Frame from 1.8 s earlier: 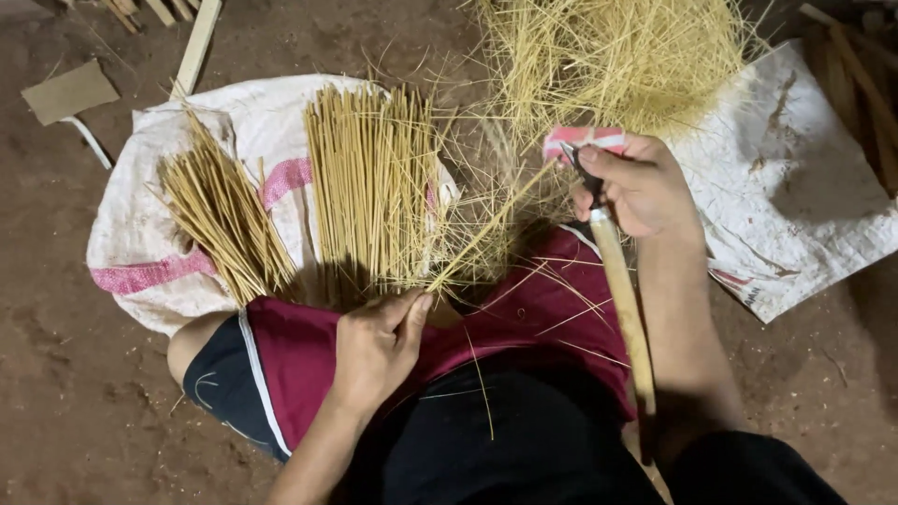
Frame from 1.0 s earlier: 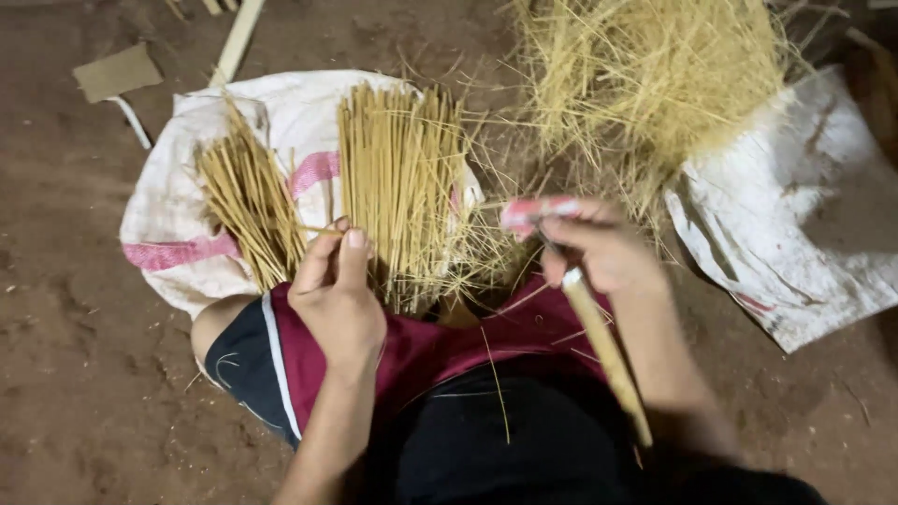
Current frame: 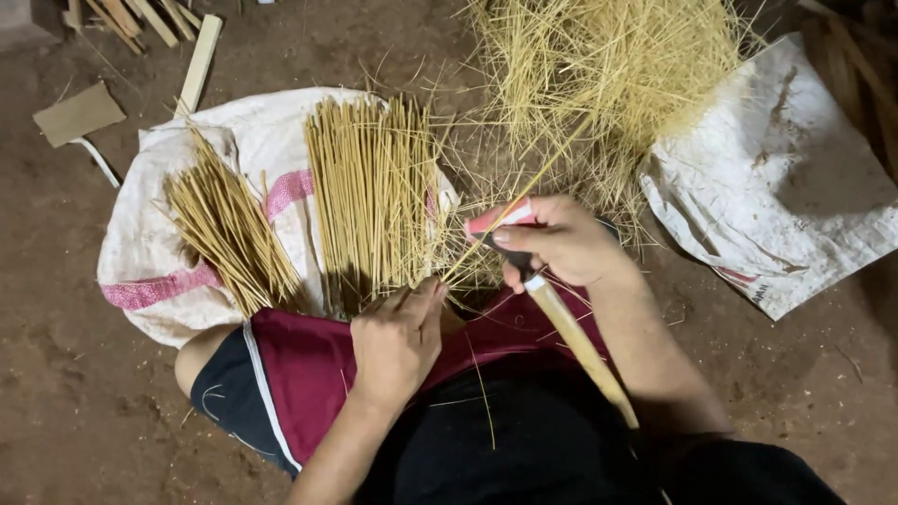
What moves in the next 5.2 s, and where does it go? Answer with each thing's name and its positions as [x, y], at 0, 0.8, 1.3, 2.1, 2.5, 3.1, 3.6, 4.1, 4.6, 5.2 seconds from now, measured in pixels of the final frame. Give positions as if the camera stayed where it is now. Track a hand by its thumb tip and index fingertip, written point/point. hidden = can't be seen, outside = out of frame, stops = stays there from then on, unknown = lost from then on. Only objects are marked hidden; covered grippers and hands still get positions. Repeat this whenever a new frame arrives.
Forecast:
knife with long wooden handle: [564, 323] [589, 256] [421, 274] [461, 263] [499, 285] [538, 300] [532, 314] [537, 330] [622, 277] [581, 327]
thin bamboo stick: [495, 224] [342, 233] [222, 230] hidden hidden hidden hidden hidden hidden hidden
thin bamboo stick: hidden hidden hidden hidden hidden [354, 189] [377, 210] [489, 209] [470, 226] [503, 212]
left hand: [443, 290]/[439, 284] [349, 307]/[349, 289] [249, 270]/[253, 272] [368, 234]/[365, 232] [372, 252]/[361, 243] [351, 228]/[348, 226] [366, 255]/[368, 247] [430, 291]/[437, 278] [415, 314]/[423, 300] [443, 312]/[460, 304]
right hand: [501, 236]/[476, 226] [557, 139]/[541, 141] [320, 219]/[323, 221] [388, 206]/[389, 211] [430, 218]/[430, 224] [471, 214]/[463, 214] [462, 233]/[451, 215] [465, 259]/[449, 244] [570, 152]/[560, 133] [502, 236]/[481, 218]

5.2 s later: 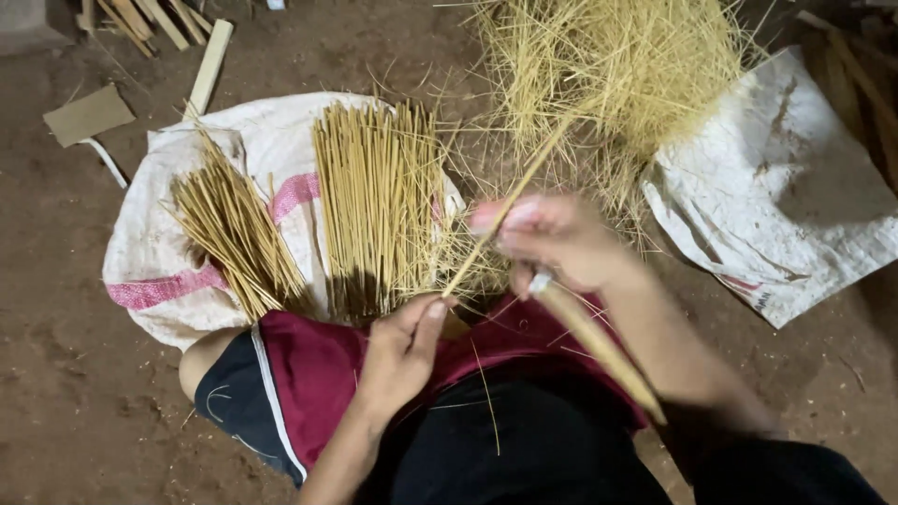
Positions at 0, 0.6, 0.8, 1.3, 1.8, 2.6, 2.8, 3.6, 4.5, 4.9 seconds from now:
knife with long wooden handle: [581, 325] [566, 339] [596, 307] [619, 291] [645, 270] [555, 316] [588, 296] [605, 313] [601, 303] [562, 344]
thin bamboo stick: [502, 210] [509, 215] [506, 226] [500, 241] [500, 243] [383, 261] [450, 256] [502, 228] [495, 234] [505, 223]
left hand: [441, 310]/[459, 302] [442, 302]/[466, 304] [440, 318]/[453, 309] [430, 328]/[445, 330] [419, 332]/[432, 337] [439, 241]/[438, 227] [483, 300]/[483, 284] [445, 301]/[454, 304] [433, 311]/[436, 298] [453, 307]/[464, 306]
right hand: [501, 233]/[481, 215] [492, 263]/[470, 260] [535, 218]/[509, 211] [552, 185]/[535, 177] [606, 127]/[584, 117] [493, 224]/[466, 213] [545, 191]/[525, 181] [535, 215]/[516, 197] [531, 208]/[510, 200] [488, 279]/[466, 274]

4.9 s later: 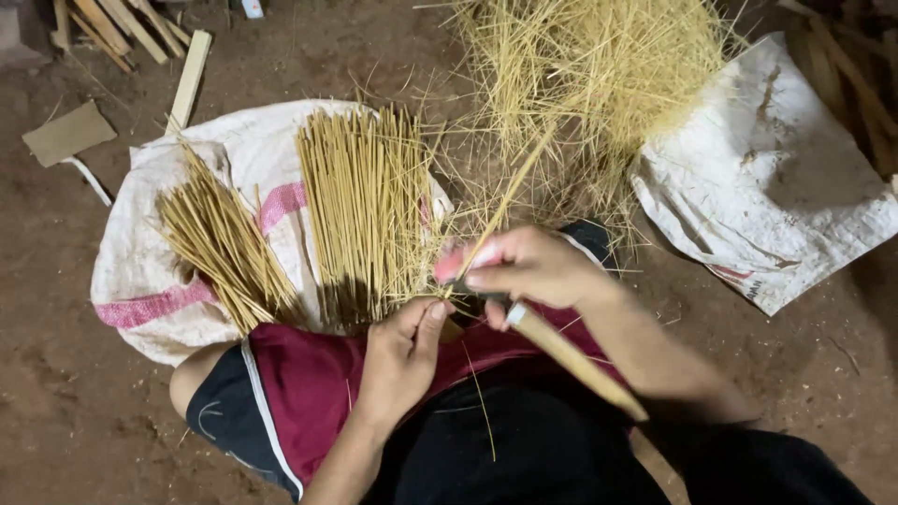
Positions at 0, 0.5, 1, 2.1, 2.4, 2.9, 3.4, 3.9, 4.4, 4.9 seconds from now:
knife with long wooden handle: [553, 345] [623, 281] [562, 333] [572, 309] [584, 313] [574, 331] [556, 281] [422, 305] [432, 275] [494, 296]
thin bamboo stick: [492, 226] [482, 253] [490, 222] [435, 268] [493, 227] [506, 229] [323, 240] [206, 260] hidden hidden
left hand: [444, 312]/[455, 310] [413, 326]/[417, 318] [436, 317]/[448, 318] [483, 290]/[495, 305] [439, 294]/[443, 289] [442, 298]/[438, 287] [360, 298]/[361, 295] [232, 300]/[234, 301] [329, 252]/[331, 251] [362, 246]/[359, 250]
right hand: [476, 283]/[455, 278] [567, 137]/[547, 133] [480, 260]/[456, 256] [516, 207]/[499, 198] [531, 209]/[507, 195] [502, 255]/[475, 244] [511, 159]/[491, 164] [304, 257]/[314, 252] [342, 216]/[350, 220] [419, 223]/[418, 229]

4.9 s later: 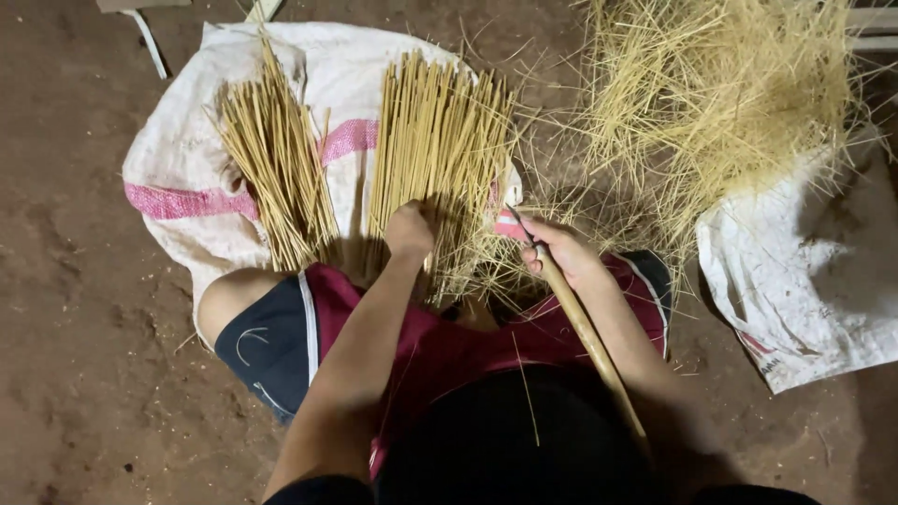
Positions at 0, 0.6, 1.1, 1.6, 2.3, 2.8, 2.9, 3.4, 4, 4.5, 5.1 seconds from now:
knife with long wooden handle: [578, 317] [687, 357] [782, 357] [746, 382] [763, 380] [716, 418] [727, 412] [815, 384] [840, 356] [817, 366] [715, 402]
thin bamboo stick: hidden [628, 233] [648, 273] [671, 270] [695, 264] [692, 261] [689, 267] [678, 291] [613, 276] [629, 268] [467, 287]
left hand: [428, 217]/[422, 220] [538, 311]/[539, 295] [529, 339]/[536, 325] [556, 346]/[569, 339] [579, 341]/[594, 338] [592, 331]/[616, 344] [589, 338]/[611, 349] [558, 355]/[574, 356] [510, 349]/[516, 336] [528, 352]/[536, 350] [536, 265]/[542, 259]
right hand: [523, 220]/[515, 224] [646, 236]/[638, 203] [781, 208]/[770, 185] [703, 267]/[689, 243] [738, 260]/[720, 231] [660, 327]/[629, 307] [677, 308]/[642, 291] [781, 250]/[771, 226] [877, 205]/[864, 179] [822, 198]/[804, 177] [685, 276]/[661, 247]

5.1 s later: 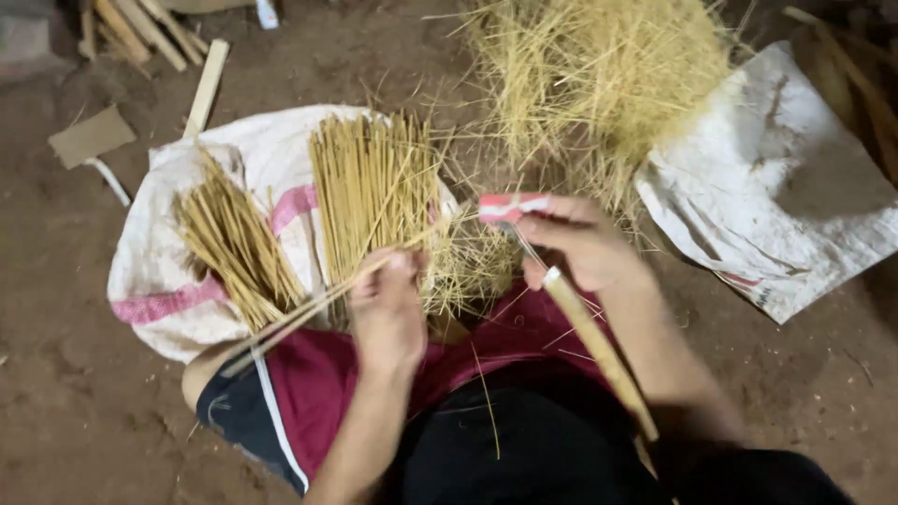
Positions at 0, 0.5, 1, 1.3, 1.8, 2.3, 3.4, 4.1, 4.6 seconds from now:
knife with long wooden handle: [588, 328] [615, 310] [654, 285] [625, 300] [607, 313] [599, 320] [586, 334] [641, 278] [632, 290]
thin bamboo stick: [344, 288] [506, 233] [498, 224] [518, 236] [511, 235] [510, 231] [513, 230] [513, 241] [357, 180]
left hand: [406, 253]/[405, 246] [440, 287]/[441, 280] [430, 303]/[433, 297] [442, 310]/[446, 309] [449, 313]/[459, 314] [453, 302]/[446, 290] [457, 311]/[461, 311] [454, 319]/[463, 326] [394, 296]/[406, 287]
right hand: [530, 224]/[501, 205] [550, 196]/[532, 169] [615, 154]/[601, 138] [562, 194]/[541, 180] [541, 214]/[523, 204] [524, 224]/[501, 209] [509, 262]/[479, 243] [579, 165]/[556, 152] [575, 174]/[552, 145]

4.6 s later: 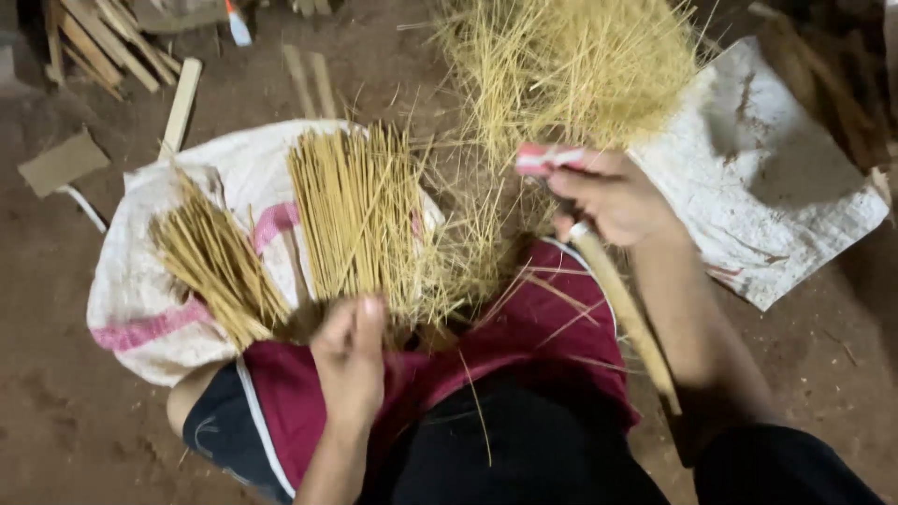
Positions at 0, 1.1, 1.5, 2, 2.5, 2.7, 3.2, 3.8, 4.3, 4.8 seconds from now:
knife with long wooden handle: [615, 288] [619, 296] [610, 299] [562, 352] [582, 336] [612, 302] [597, 315] [564, 324] [546, 348] [641, 263]
thin bamboo stick: [334, 189] [494, 244] [498, 236] [501, 242] [493, 251] [487, 252] [487, 249] [387, 298] [495, 233] [477, 238]
left hand: [378, 304]/[389, 294] [438, 309]/[444, 308] [437, 313]/[448, 318] [452, 300]/[467, 303] [448, 303]/[452, 299] [436, 311]/[438, 304] [440, 304]/[442, 298] [449, 271]/[464, 254] [433, 294]/[433, 279] [404, 306]/[399, 301]
right hand: [553, 175]/[529, 146] [570, 185]/[546, 170] [554, 194]/[530, 176] [489, 278]/[463, 271] [512, 245]/[486, 225] [557, 199]/[531, 186] [533, 217]/[511, 209] [505, 226]/[485, 218] [473, 279]/[450, 262] [618, 133]/[601, 116]

